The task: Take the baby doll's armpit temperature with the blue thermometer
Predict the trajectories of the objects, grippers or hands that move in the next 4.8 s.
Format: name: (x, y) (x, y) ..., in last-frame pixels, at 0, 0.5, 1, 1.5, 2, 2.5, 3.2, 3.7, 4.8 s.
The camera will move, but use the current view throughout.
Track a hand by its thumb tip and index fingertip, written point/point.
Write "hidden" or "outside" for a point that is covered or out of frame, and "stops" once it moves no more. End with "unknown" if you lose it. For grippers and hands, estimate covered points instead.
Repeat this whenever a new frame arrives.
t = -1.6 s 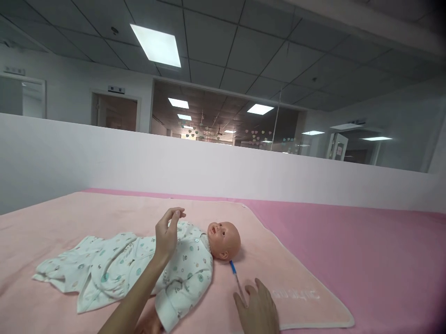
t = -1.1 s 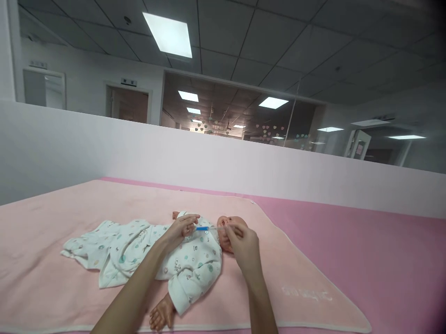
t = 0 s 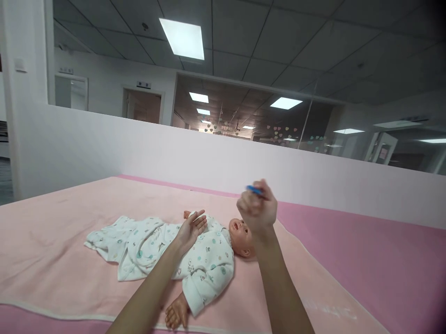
blue-tipped thermometer: (256, 192) (252, 232) (247, 274) (254, 279) (260, 285) stops
left hand: (198, 211)/(203, 209) (200, 211)/(203, 210) (214, 222)/(217, 219) (218, 233)/(221, 233) (214, 230)/(215, 231) (212, 226)/(215, 225) (208, 234)/(212, 233) (201, 237)/(205, 236) (202, 228)/(201, 231)
right hand: (233, 190)/(226, 210) (230, 189)/(227, 211) (237, 256)/(235, 272) unknown

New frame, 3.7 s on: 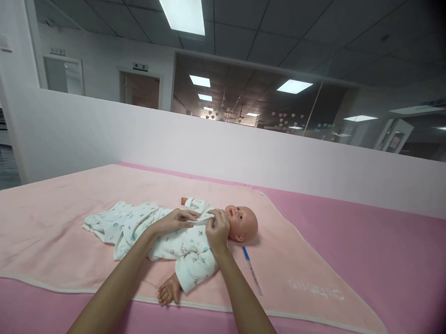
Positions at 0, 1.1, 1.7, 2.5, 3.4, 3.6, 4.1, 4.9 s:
left hand: (195, 224)/(200, 223) (196, 215)/(196, 219) (197, 219)/(196, 218) (187, 213)/(184, 221) (178, 229)/(181, 225) (178, 230)/(181, 225) (180, 224)/(179, 225) (178, 225)/(179, 226)
right hand: (215, 220)/(207, 214) (200, 219)/(198, 220) (200, 219)/(199, 219) (202, 217)/(200, 218) stops

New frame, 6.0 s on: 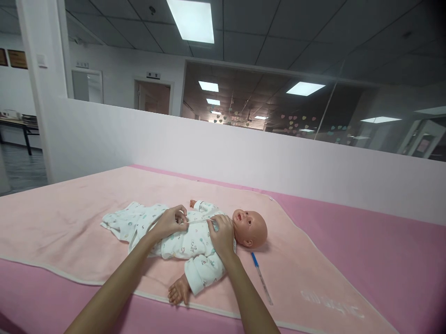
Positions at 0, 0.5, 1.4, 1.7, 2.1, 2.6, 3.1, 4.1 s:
blue-tipped thermometer: (261, 277) (257, 262) (250, 236) hidden hidden hidden hidden hidden
left hand: (186, 226)/(187, 220) (189, 202)/(189, 205) (211, 204)/(213, 210) (212, 205)/(213, 211) (203, 202)/(207, 196) (204, 210)/(206, 206) (208, 216)/(205, 206) (211, 219)/(205, 205)
right hand: (211, 221)/(210, 223) (237, 228)/(233, 228) (257, 244)/(254, 246) (224, 216)/(218, 221) (223, 219)/(218, 219) (222, 219)/(217, 219) (223, 225)/(214, 218) (258, 215)/(254, 210)

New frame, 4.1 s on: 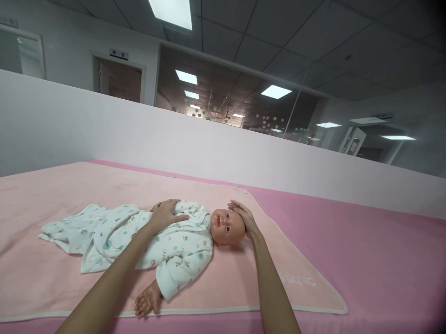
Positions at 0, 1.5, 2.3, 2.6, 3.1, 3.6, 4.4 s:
left hand: (187, 216)/(181, 202) (187, 213)/(182, 201) (187, 208)/(188, 197) (195, 217)/(196, 218) (186, 201)/(189, 204) (189, 206)/(191, 207) (179, 196)/(178, 204)
right hand: (234, 208)/(231, 203) (234, 208)/(228, 210) (239, 205)/(234, 206) (243, 204)/(239, 204) (195, 211)/(190, 211) (201, 204)/(197, 205) (203, 202)/(200, 207)

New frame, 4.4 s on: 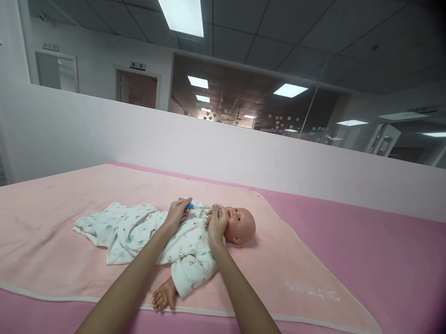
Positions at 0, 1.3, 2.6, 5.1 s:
right hand: (216, 204)/(212, 208) (211, 204)/(208, 212) (229, 186)/(222, 211) (224, 233)/(209, 220)

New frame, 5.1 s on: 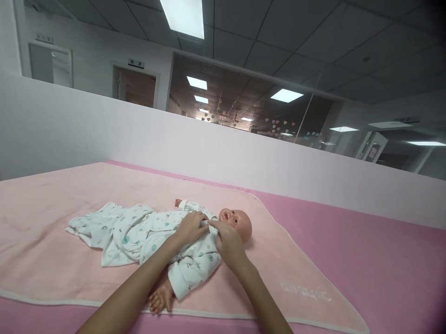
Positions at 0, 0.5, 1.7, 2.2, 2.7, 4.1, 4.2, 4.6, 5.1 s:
left hand: (206, 225)/(208, 224) (204, 223)/(205, 227) (202, 222)/(209, 220) (204, 220)/(209, 220) (205, 219)/(208, 222) (190, 227)/(192, 222) (190, 226)/(192, 223) stops
right hand: (221, 234)/(207, 221) (213, 227)/(204, 221) (212, 223)/(207, 220) (210, 223)/(206, 219) (209, 227)/(205, 219) (194, 224)/(191, 223) stops

